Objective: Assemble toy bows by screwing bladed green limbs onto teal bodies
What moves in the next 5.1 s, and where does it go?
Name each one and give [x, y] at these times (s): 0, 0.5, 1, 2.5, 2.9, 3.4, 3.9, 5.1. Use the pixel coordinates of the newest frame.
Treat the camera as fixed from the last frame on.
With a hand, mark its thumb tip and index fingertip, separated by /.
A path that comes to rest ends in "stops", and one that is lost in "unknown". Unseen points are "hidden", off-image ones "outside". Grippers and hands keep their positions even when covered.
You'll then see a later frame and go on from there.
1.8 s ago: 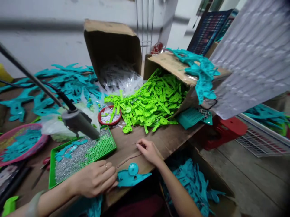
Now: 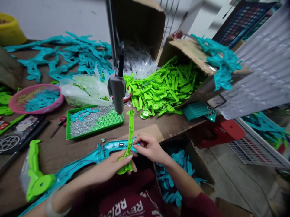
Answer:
teal bow body with one green limb: [88, 159] [88, 159] [88, 159] [88, 159] [88, 159] [88, 159] [72, 171] [81, 164]
green limb inner half: [130, 140] [114, 172] [103, 178] [118, 175] [117, 164] [89, 147] [101, 154] [106, 155]
left hand: [132, 157]/[136, 158] [117, 182]/[122, 181] [105, 190]/[107, 195] [131, 177]/[124, 187] [123, 163]/[125, 165] [96, 154]/[103, 145] [104, 163]/[108, 165] [112, 154]/[115, 158]
right hand: [135, 146]/[135, 147] [115, 168]/[115, 166] [110, 173]/[112, 174] [124, 175]/[122, 173] [123, 160]/[122, 151] [112, 152]/[114, 155] [117, 159]/[114, 141] [116, 142]/[115, 146]

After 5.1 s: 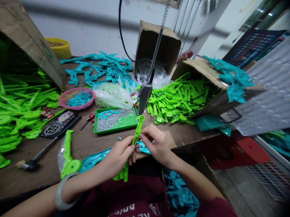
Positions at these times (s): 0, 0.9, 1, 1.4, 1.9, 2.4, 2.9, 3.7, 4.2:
green limb inner half: [133, 145] [136, 147] [136, 146] [137, 147] [142, 143] [142, 148] [143, 150] [181, 115] [158, 138]
left hand: [138, 144]/[139, 150] [139, 148]/[136, 161] [138, 147]/[136, 161] [136, 149]/[138, 156] [137, 153]/[142, 156] [141, 152]/[142, 160] [141, 155]/[143, 163] [147, 135]/[143, 114] [151, 151]/[153, 153]
right hand: [142, 135]/[141, 138] [143, 146]/[139, 144] [144, 145]/[138, 143] [142, 148]/[137, 142] [144, 151]/[141, 148] [145, 148]/[140, 146] [143, 146]/[146, 142] [191, 118]/[186, 111] [165, 125]/[169, 128]

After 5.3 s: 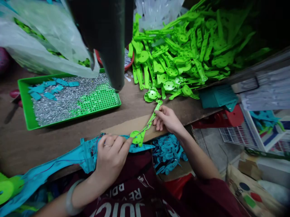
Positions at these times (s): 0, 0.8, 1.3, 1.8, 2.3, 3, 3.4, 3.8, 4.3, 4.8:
teal bow body with one green limb: [66, 160] [66, 160] [66, 160] [66, 160] [66, 160] [66, 160] [66, 160] [76, 169] [71, 166] [71, 165]
left hand: [131, 143]/[132, 140] [133, 145]/[133, 145] [130, 143]/[131, 142] [130, 145]/[130, 145] [129, 140]/[127, 144] [124, 140]/[123, 146] [123, 142]/[121, 146] [120, 144]/[121, 145] [121, 139]/[118, 143] [123, 138]/[122, 140]
right hand: [153, 110]/[156, 111] [145, 135]/[144, 135] [142, 135]/[144, 136] [141, 132]/[143, 134] [137, 136]/[142, 136] [137, 135]/[139, 132] [133, 145]/[130, 141] [132, 148]/[128, 139] [131, 151]/[124, 143] [129, 152]/[122, 144]

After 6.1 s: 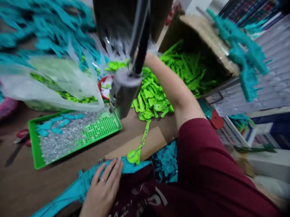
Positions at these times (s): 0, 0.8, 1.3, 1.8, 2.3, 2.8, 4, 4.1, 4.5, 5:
green limb inner half: [141, 143] [141, 143] [141, 143] [144, 146] [141, 150] [142, 149] [145, 170] [145, 170] hidden hidden
clear plastic blade: hidden [160, 133] [171, 132] [150, 144] [145, 152] [150, 139] stops
green limb cover half: hidden hidden hidden hidden hidden hidden [142, 153] [146, 156] [147, 145] [145, 143]
left hand: [117, 182]/[125, 167] [148, 157]/[145, 146] [149, 167]/[143, 148] [141, 170]/[140, 161] [140, 171]/[143, 159] [141, 171]/[143, 159] [141, 173]/[143, 172] [142, 175]/[142, 177] [134, 176]/[129, 158] [136, 178]/[132, 161]

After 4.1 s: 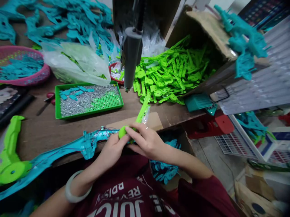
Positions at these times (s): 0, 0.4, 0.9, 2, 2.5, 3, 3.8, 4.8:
clear plastic blade: [146, 118] [146, 118] [146, 118] [146, 118] [146, 118] [139, 112] [136, 115] [128, 120]
green limb cover half: [139, 119] [142, 119] [141, 118] [141, 119] [141, 120] [140, 122] [141, 119] [136, 125]
gray electric screwdriver: [131, 57] [131, 57] [131, 57] [131, 57] [131, 57] [131, 57] [131, 57] [107, 70]
left hand: [133, 131]/[133, 137] [127, 136]/[125, 121] [129, 144]/[127, 128] [129, 142]/[127, 130] [128, 142]/[132, 134] [126, 146]/[131, 138] [140, 127]/[139, 128] [132, 145]/[138, 135]
right hand: [130, 145]/[127, 128] [134, 140]/[132, 125] [132, 143]/[130, 127] [132, 140]/[130, 126] [134, 139]/[132, 128] [147, 103]/[148, 109] [146, 109]/[147, 115] [98, 85]/[102, 79]

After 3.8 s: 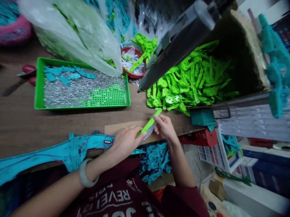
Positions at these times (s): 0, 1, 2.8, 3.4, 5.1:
clear plastic blade: [150, 130] [146, 135] [143, 135] [141, 136] hidden
green limb cover half: [147, 127] [141, 132] [140, 129] [139, 129] [118, 131]
gray electric screwdriver: [178, 47] [147, 71] [144, 73] [139, 68] hidden
left hand: [145, 135]/[143, 135] [133, 157]/[142, 146] [133, 148]/[140, 138] [132, 147]/[138, 138] [116, 146]/[111, 130]
right hand: [156, 117]/[155, 123] [108, 77]/[113, 69] [98, 76]/[102, 68] [95, 77]/[103, 70] unknown

